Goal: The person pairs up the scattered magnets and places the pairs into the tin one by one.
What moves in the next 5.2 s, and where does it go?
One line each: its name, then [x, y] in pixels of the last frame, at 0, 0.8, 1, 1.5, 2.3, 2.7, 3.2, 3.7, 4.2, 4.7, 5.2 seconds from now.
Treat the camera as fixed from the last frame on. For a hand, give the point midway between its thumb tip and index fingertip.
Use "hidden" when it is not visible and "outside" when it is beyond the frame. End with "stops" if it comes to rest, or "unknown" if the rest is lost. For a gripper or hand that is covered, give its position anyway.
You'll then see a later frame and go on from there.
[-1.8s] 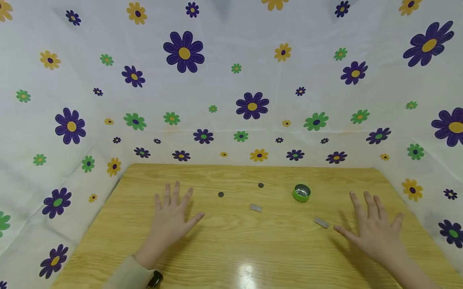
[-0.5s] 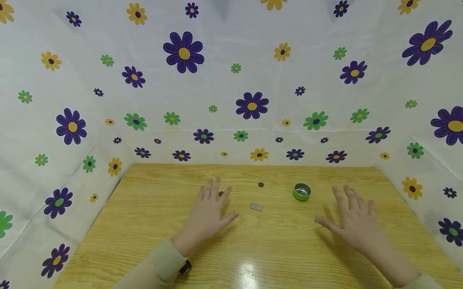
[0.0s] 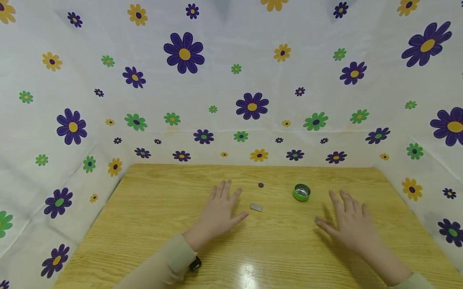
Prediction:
silver rectangular magnet: [256, 208] [256, 208] [256, 208] [256, 208] [257, 208] [256, 207] [258, 208] [260, 204] [262, 201] stops
silver rectangular magnet: [321, 222] [321, 222] [321, 222] [321, 221] [320, 218] [320, 219] [318, 216] [315, 211] [300, 205] [288, 202] [278, 201]
left hand: [245, 198] [257, 206] [257, 208] [256, 208] [259, 207] [258, 207] [258, 206] [260, 203] [261, 200] [264, 200] [265, 199]
right hand: [321, 204] [320, 213] [319, 216] [320, 218] [318, 217] [320, 219] [318, 215] [314, 210] [301, 206] [288, 203] [279, 200]

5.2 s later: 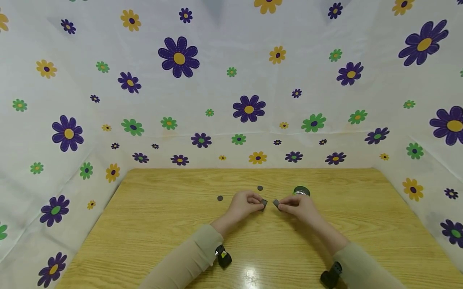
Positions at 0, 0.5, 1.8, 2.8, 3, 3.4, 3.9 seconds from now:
silver rectangular magnet: [277, 204] [270, 204] [267, 204] stops
right hand: [278, 203] [272, 203] [269, 202] [297, 184] [301, 182] [307, 184] [311, 189]

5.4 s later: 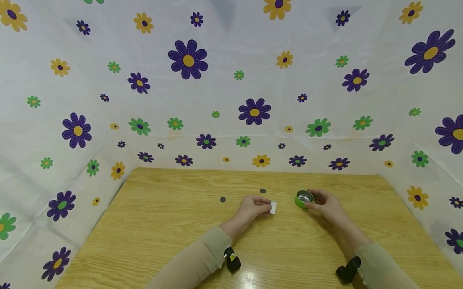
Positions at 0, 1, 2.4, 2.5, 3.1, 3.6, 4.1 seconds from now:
silver rectangular magnet: [273, 208] [286, 196] [305, 192] [305, 192] [306, 193] [306, 197] [305, 198]
silver rectangular magnet: [273, 208] [286, 196] [305, 192] [305, 192] [306, 193] [306, 197] [305, 198]
left hand: [272, 204] [286, 192] [302, 189] [303, 190] stops

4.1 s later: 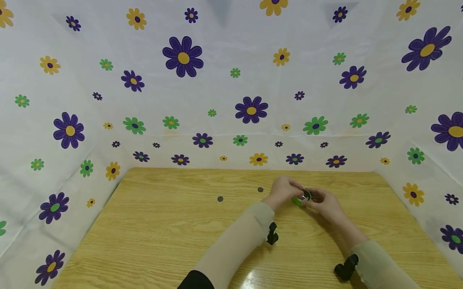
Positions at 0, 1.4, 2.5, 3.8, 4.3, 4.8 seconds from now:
left hand: [302, 191] [296, 185] [277, 176] [246, 170] [232, 175] [223, 181]
right hand: [303, 194] [302, 193] [298, 183] [275, 181] [268, 183] [265, 185]

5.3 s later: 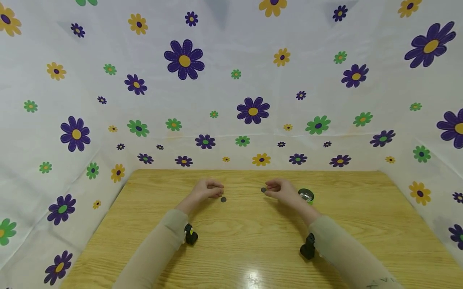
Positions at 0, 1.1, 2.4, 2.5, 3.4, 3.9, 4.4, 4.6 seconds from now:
dark round magnet: [224, 199] [224, 199] [225, 198] [225, 198] [225, 190] [231, 185] [238, 184] [242, 184]
dark round magnet: [263, 189] [263, 190] [264, 189] [265, 189] [264, 189] [260, 187] [255, 186] [254, 186]
left hand: [224, 187] [226, 194] [227, 196] [227, 196] [227, 189] [232, 183] [239, 181] [243, 182]
right hand: [266, 187] [265, 188] [265, 188] [265, 189] [265, 188] [261, 185] [257, 184] [255, 184]

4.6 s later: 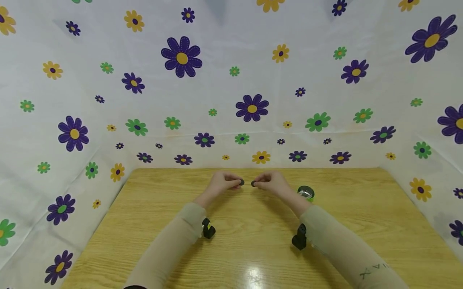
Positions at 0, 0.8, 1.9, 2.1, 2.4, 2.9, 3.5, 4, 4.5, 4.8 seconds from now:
dark round magnet: [242, 182] [248, 183] [249, 183] stops
right hand: [255, 182] [252, 181] [252, 181] [253, 181] [253, 181] [255, 180] [261, 177] [277, 173] [292, 172] [298, 175]

